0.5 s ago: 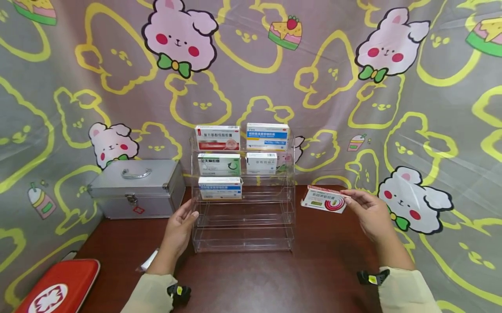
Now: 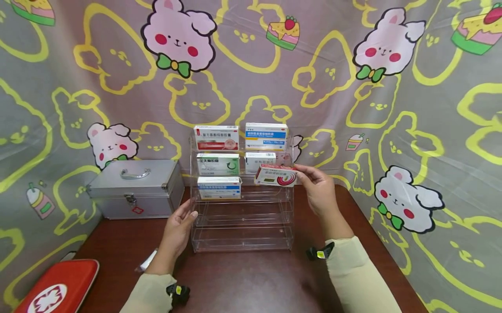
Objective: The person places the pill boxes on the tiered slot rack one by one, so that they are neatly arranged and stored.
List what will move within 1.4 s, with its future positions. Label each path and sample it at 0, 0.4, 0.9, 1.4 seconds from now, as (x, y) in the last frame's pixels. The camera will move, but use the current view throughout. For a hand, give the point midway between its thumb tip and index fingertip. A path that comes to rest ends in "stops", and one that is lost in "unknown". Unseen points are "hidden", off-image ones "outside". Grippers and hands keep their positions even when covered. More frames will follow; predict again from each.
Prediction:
red and white pill box: (276, 177) (265, 179) (260, 185) (260, 186)
right hand: (296, 170) (280, 171) (274, 177) (277, 180)

